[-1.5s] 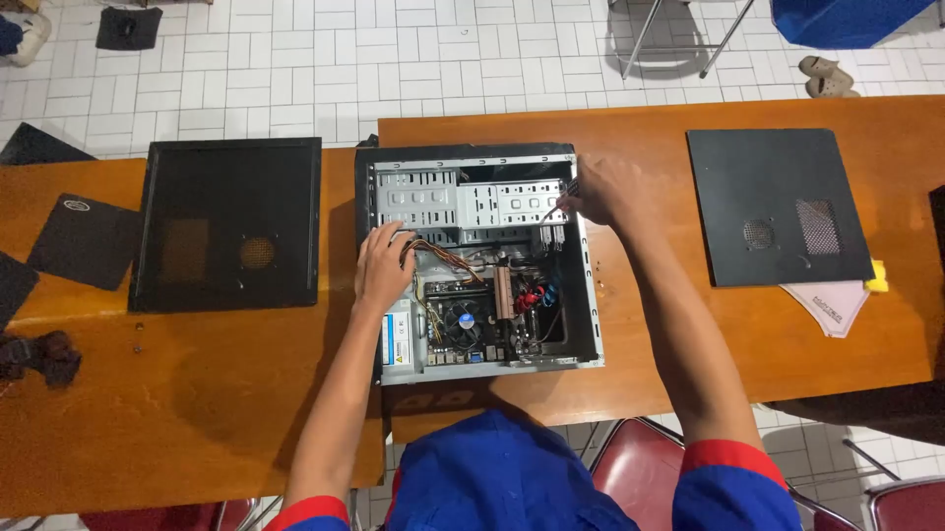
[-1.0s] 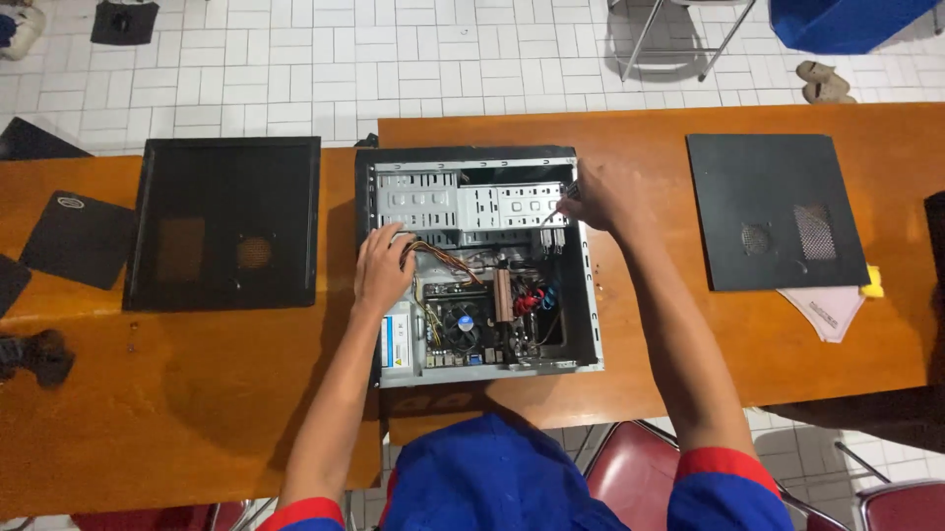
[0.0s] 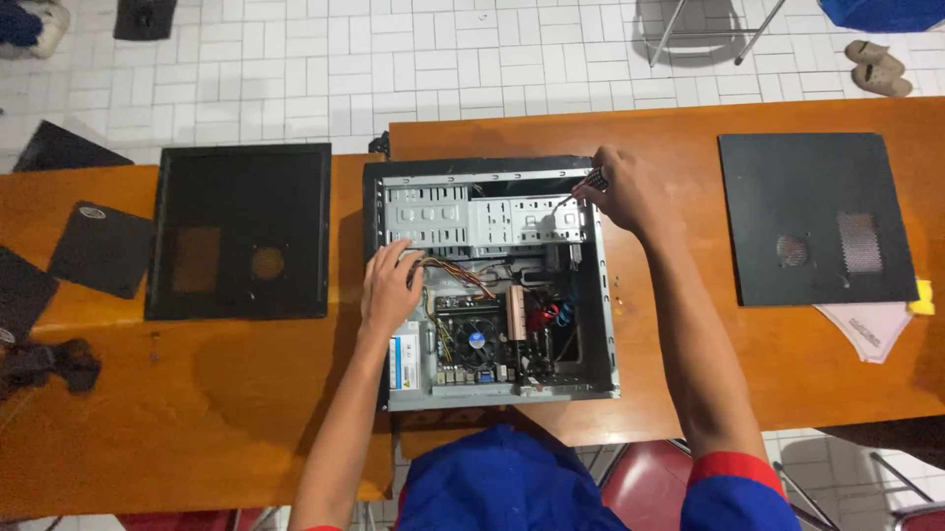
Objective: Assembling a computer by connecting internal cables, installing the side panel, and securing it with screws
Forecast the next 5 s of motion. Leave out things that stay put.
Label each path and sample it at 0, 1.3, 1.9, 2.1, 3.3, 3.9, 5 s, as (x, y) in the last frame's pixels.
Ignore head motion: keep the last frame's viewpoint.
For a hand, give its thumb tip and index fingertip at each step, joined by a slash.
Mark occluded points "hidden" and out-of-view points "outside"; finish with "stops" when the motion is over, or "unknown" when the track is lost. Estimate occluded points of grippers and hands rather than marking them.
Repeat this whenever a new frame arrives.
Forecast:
red and white handled screwdriver: (582, 187) (565, 193) (567, 193) (566, 194) (613, 234) (609, 411) (618, 367)
left hand: (420, 267)/(422, 254) (420, 267)/(422, 253) (419, 268)/(421, 253) (419, 268)/(422, 254) (418, 269)/(420, 255) (400, 267)/(388, 243) (391, 285)/(358, 261)
right hand: (581, 197)/(596, 167) (568, 190)/(581, 164) (570, 193)/(582, 165) (569, 194)/(581, 166) (608, 247)/(628, 227) (613, 408)/(610, 407) (623, 295)/(631, 291)

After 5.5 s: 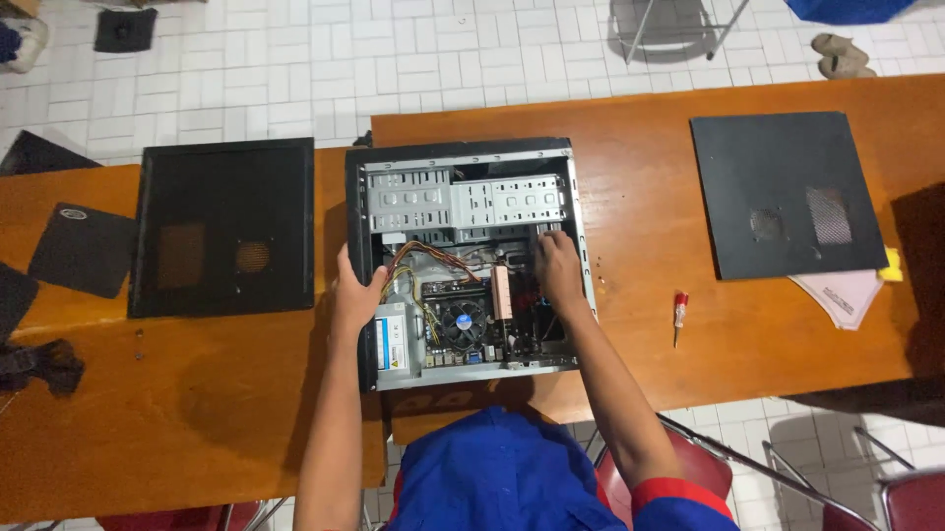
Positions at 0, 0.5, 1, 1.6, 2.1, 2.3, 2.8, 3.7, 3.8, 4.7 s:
left hand: (379, 267)/(345, 244) (376, 266)/(344, 244) (379, 266)/(345, 243) (483, 285)/(481, 273) (538, 286)/(527, 284) (532, 264)/(524, 262) (481, 245)/(485, 250) (455, 257)/(466, 260) stops
right hand: (538, 243)/(538, 238) (537, 247)/(538, 242) (529, 271)/(543, 229) (618, 322)/(612, 316) (637, 363)/(630, 358) (634, 343)/(628, 338) (524, 286)/(523, 282) (550, 267)/(554, 268) (548, 266)/(555, 267) (542, 267)/(544, 266)

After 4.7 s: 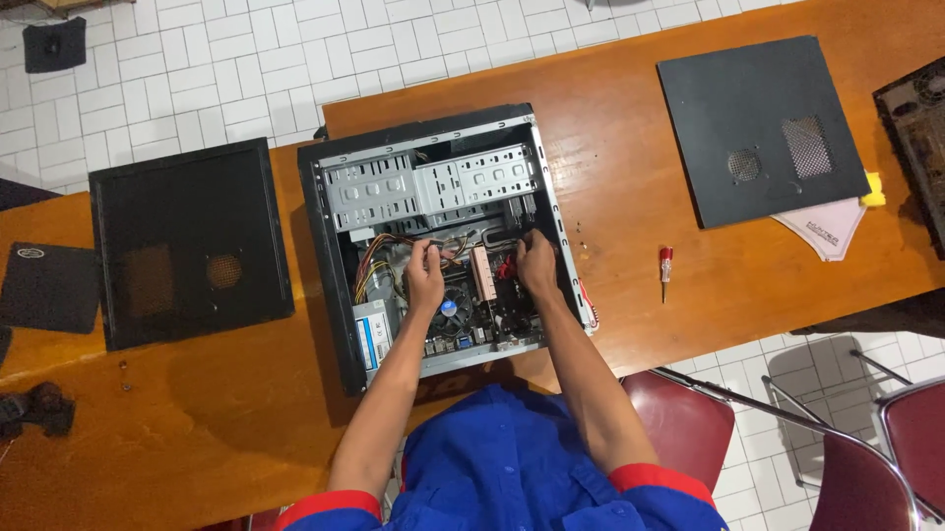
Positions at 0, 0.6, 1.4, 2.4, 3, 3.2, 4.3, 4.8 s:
left hand: (429, 245)/(442, 248) (428, 246)/(441, 248) (434, 247)/(444, 248) (437, 248)/(445, 250) (472, 248)/(470, 238) (484, 246)/(483, 236) (513, 241)/(504, 239) (511, 234)/(507, 239)

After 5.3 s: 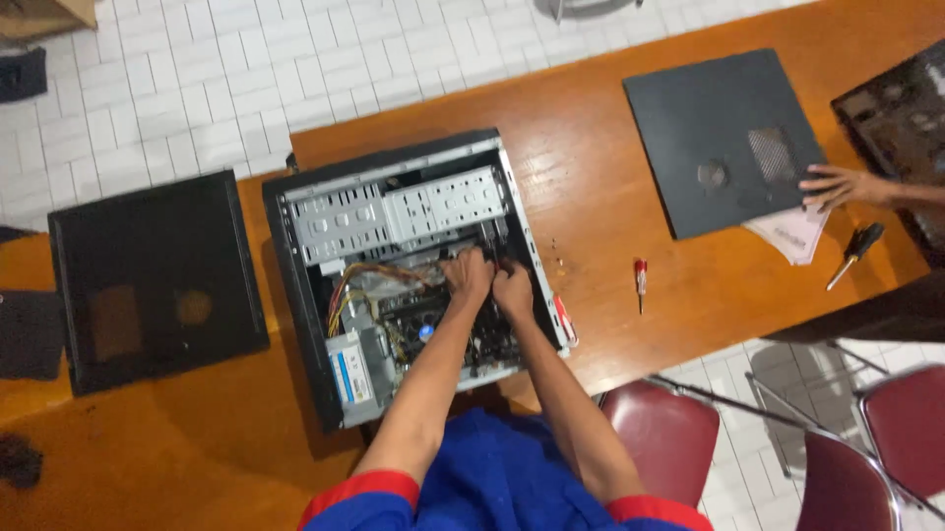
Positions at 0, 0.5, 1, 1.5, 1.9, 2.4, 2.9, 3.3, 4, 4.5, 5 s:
red SATA cable: (498, 270) (496, 270) (493, 274) (493, 282) (484, 285) stops
left hand: (490, 262)/(481, 264) (488, 260)/(479, 264) (489, 259)/(479, 261) (487, 260)/(477, 265) (494, 229)/(480, 238) (494, 232)/(482, 237) (494, 232)/(479, 236) (492, 233)/(480, 239) (365, 270)/(375, 259) (310, 319)/(274, 293) (307, 316)/(276, 293)

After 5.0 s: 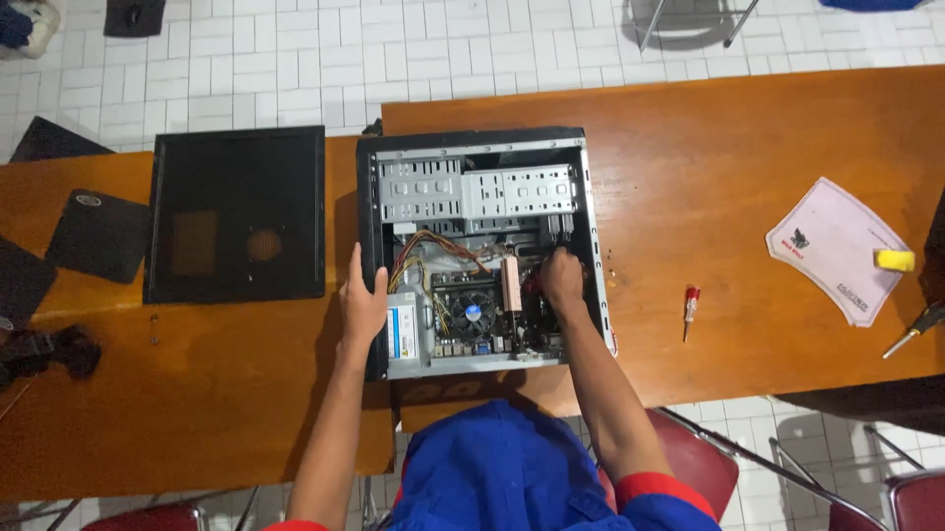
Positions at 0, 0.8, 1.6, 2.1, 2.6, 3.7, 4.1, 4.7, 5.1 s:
black vented side panel: (236, 214) (236, 214) (236, 214) (236, 214) (236, 214) (241, 221) (237, 243) (148, 214) (110, 152)
left hand: (379, 268)/(355, 242) (379, 267)/(355, 243) (377, 267)/(355, 243) (377, 269)/(354, 245) (377, 288)/(359, 266) (279, 294)/(275, 307) (250, 319)/(252, 332) (203, 320)/(175, 320) (196, 321)/(187, 324)
right hand: (550, 261)/(553, 263) (547, 260)/(549, 268) (542, 261)/(546, 265) (544, 263)/(552, 267) (594, 301)/(603, 279) (594, 287)/(604, 272) (592, 288)/(600, 272) (598, 279)/(606, 267) (603, 212)/(580, 207)

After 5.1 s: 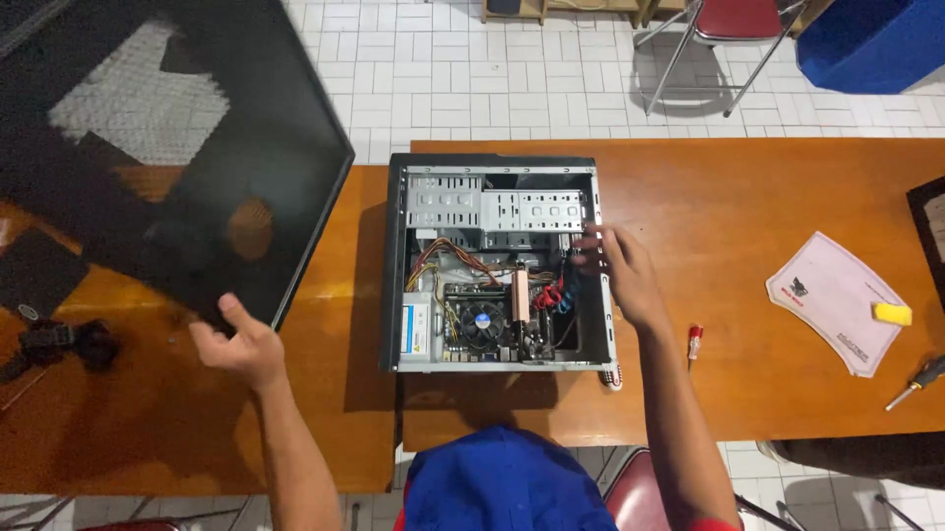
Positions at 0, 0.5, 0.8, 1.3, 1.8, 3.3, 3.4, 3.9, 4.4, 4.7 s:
black vented side panel: (170, 148) (502, 187) (515, 221) (515, 263) (504, 276) (497, 266) stops
left hand: (223, 304)/(214, 306) (381, 280)/(407, 255) (425, 294)/(442, 283) (405, 288)/(392, 267) (389, 301)/(390, 304) (392, 292)/(379, 280) (391, 292)/(378, 279) (391, 293)/(378, 280) (394, 292)/(379, 280) (396, 285)/(380, 277)
right hand: (609, 229)/(588, 225) (636, 145)/(586, 148) (628, 215)/(618, 199) (614, 276)/(619, 261) (604, 293)/(605, 283) (593, 279)/(603, 276) stops

